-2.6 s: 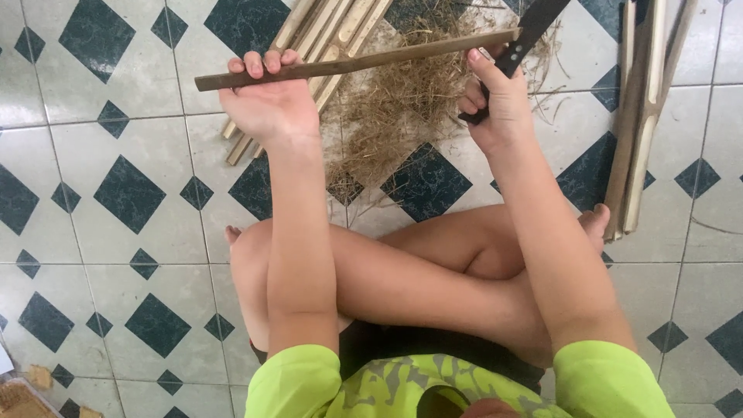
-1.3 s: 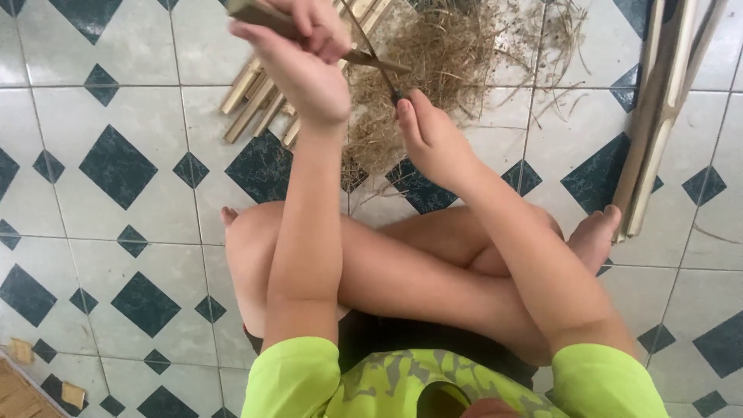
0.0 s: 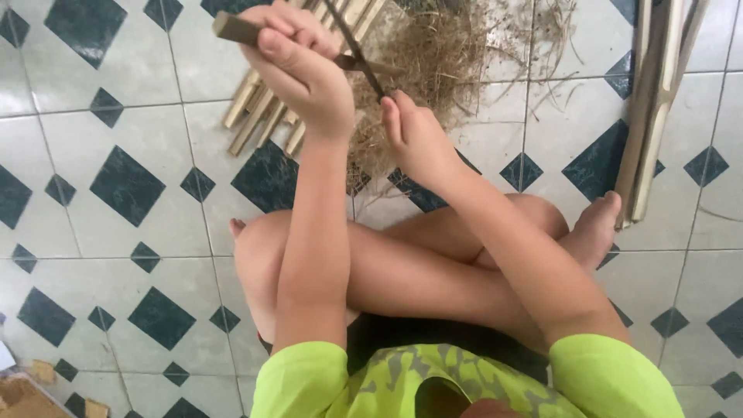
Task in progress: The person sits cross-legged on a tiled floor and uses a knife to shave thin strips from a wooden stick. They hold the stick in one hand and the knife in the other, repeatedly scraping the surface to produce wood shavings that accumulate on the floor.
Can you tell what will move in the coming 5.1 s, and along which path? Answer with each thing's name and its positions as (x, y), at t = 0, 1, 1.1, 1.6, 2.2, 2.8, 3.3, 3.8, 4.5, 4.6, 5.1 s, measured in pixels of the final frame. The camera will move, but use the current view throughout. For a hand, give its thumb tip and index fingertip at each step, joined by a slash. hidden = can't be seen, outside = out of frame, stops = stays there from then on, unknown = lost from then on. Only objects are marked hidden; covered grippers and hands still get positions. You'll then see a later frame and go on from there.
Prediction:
bamboo stick: (316, 52) (334, 57) (344, 59) (348, 63) (331, 64) (305, 68) (302, 85) (334, 72) (335, 59) (338, 58) (408, 45)
black-bladed knife: (363, 64) (374, 65) (390, 70) (386, 65) (414, 86) (422, 92) (481, 39) (526, 26) (535, 22) (537, 23) (605, 10)
left hand: (269, 44)/(296, 32) (289, 51)/(320, 48) (270, 40)/(297, 37) (308, 58)/(335, 60) (254, 57)/(289, 52) (191, 62)/(239, 48) (117, 107)/(182, 98) (174, 43)/(222, 98) (204, 27)/(244, 84) (209, 26)/(248, 83) (174, 29)/(227, 61)
right hand: (386, 102)/(390, 128) (393, 102)/(399, 128) (399, 101)/(410, 95) (404, 103)/(416, 132) (421, 104)/(435, 131) (440, 108)/(462, 125) (484, 43)/(457, 72) (501, 46)/(497, 57) (512, 39)/(503, 47) (514, 38)/(506, 47) (593, 13)/(569, 22)

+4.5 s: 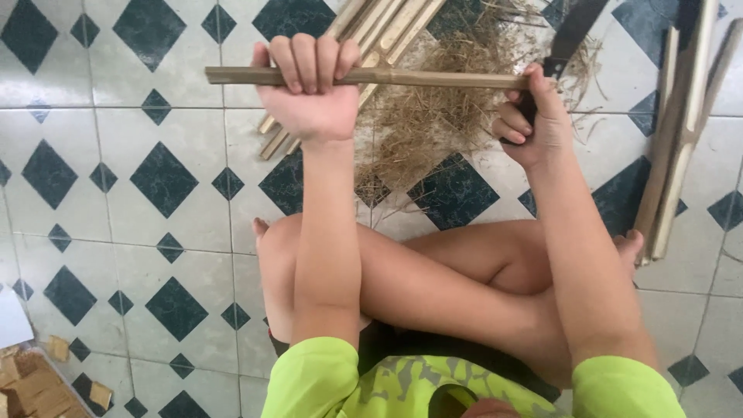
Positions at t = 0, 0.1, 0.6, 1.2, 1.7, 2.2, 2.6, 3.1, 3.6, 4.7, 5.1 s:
bamboo stick: (371, 77) (374, 75) (439, 68) (513, 114) (508, 104) (421, 74) (373, 65) (369, 70) (380, 73) (356, 79) (367, 96)
black-bladed knife: (560, 56) (561, 57) (628, 49) (670, 49) (569, 59) (539, 60) (527, 64) (421, 99) (403, 103) (400, 102) (407, 117)
left hand: (263, 41)/(291, 91) (268, 40)/(295, 90) (240, 41)/(280, 70) (473, 149)/(486, 136) (504, 125)/(504, 135) (428, 32)/(442, 23) (372, 21)/(379, 18) (368, 37)/(378, 80) (390, 53)/(373, 87) (385, 79)/(358, 106) (411, 106)/(370, 118)
right hand: (537, 70)/(528, 77) (539, 70)/(531, 78) (617, 52)/(592, 58) (679, 46)/(648, 44) (533, 54)/(526, 68) (524, 59)/(498, 75) (510, 65)/(493, 85) (436, 117)/(430, 131) (413, 117)/(409, 148) (411, 117)/(416, 152) (411, 123)/(417, 158)

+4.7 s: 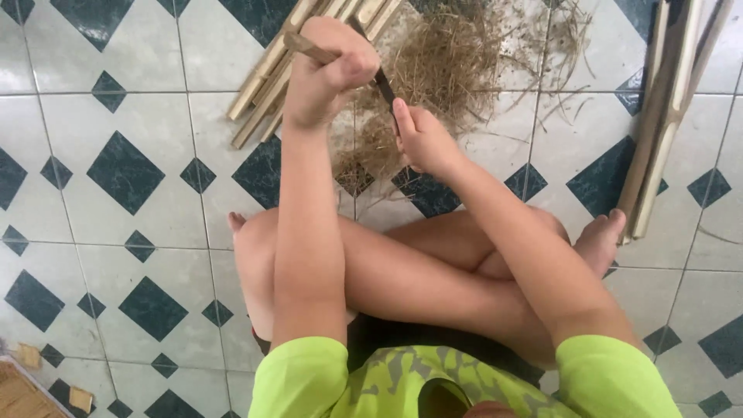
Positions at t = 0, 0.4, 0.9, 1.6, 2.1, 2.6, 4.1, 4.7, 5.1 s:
bamboo stick: (334, 60) (347, 79) (333, 73) (311, 112) (311, 109) (331, 54) (258, 64) (289, 64) (307, 56)
black-bladed knife: (383, 84) (390, 100) (382, 91) (371, 95) (378, 104) (444, 54) (428, 76) (433, 70) (452, 51)
left hand: (368, 61)/(337, 90) (397, 91)/(351, 104) (382, 90)/(334, 95) (328, 145)/(316, 119) (328, 137)/(312, 119) (274, 34)/(320, 88) (154, 125)/(217, 80) (183, 74)/(225, 93) (173, 61)/(228, 88)
right hand: (395, 99)/(401, 138) (395, 106)/(402, 143) (394, 109)/(406, 143) (385, 122)/(394, 154) (386, 132)/(391, 162) (442, 84)/(428, 111) (432, 98)/(436, 130) (437, 91)/(436, 104) (458, 70)/(446, 94)

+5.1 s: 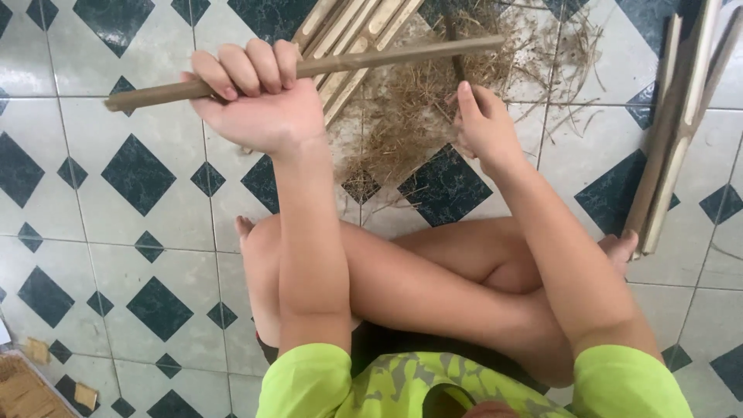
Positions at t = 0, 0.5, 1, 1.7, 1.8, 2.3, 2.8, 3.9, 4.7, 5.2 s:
bamboo stick: (313, 67) (346, 69) (332, 67) (293, 74) (296, 77) (299, 78) (297, 76) (323, 57) (297, 65) (303, 64)
black-bladed knife: (457, 64) (475, 48) (527, 41) (464, 57) (444, 68) (434, 68) (447, 54) (419, 84) (434, 85) (418, 86)
left hand: (185, 71)/(236, 97) (221, 64)/(244, 90) (221, 57)/(238, 87) (165, 83)/(236, 109) (173, 82)/(245, 112) (198, 72)/(257, 115) (205, 59)/(258, 103) (284, 21)/(316, 58) (225, 46)/(281, 73) (280, 36)/(304, 72)
right hand: (464, 83)/(451, 106) (452, 95)/(461, 99) (483, 74)/(468, 86) (474, 81)/(463, 101) (456, 98)/(447, 107) (455, 91)/(451, 101) (463, 85)/(458, 107) (424, 112)/(443, 129) (435, 102)/(446, 122) (425, 110)/(440, 128)

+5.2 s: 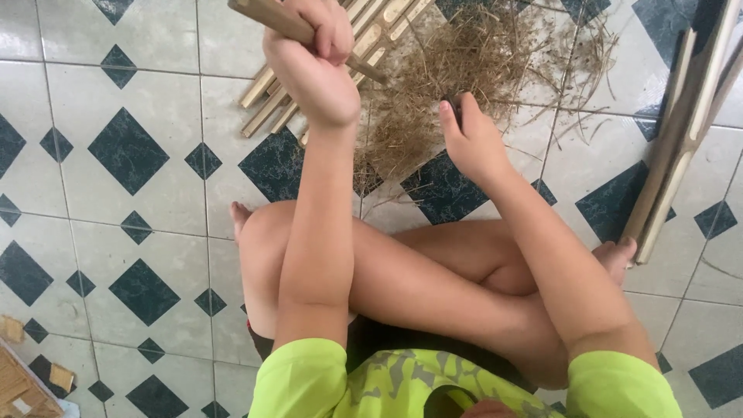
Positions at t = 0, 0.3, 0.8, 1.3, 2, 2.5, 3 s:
bamboo stick: (327, 44) (332, 43) (342, 38) (347, 36) (341, 97) (336, 121) (333, 123)
black-bladed knife: (435, 79) (424, 83) (420, 89) (391, 100) (387, 94) (387, 95) (395, 99)
left hand: (306, 11)/(328, 53) (316, 10)/(330, 49) (325, 8)/(340, 50) outside/(349, 47) (363, 78)/(335, 109) (336, 104)/(319, 145) (338, 108)/(321, 140)
right hand: (441, 104)/(454, 124) (432, 113)/(448, 129) (427, 117)/(439, 132) (401, 132)/(405, 156) (399, 113)/(403, 150) (406, 120)/(418, 150) (409, 120)/(425, 147)

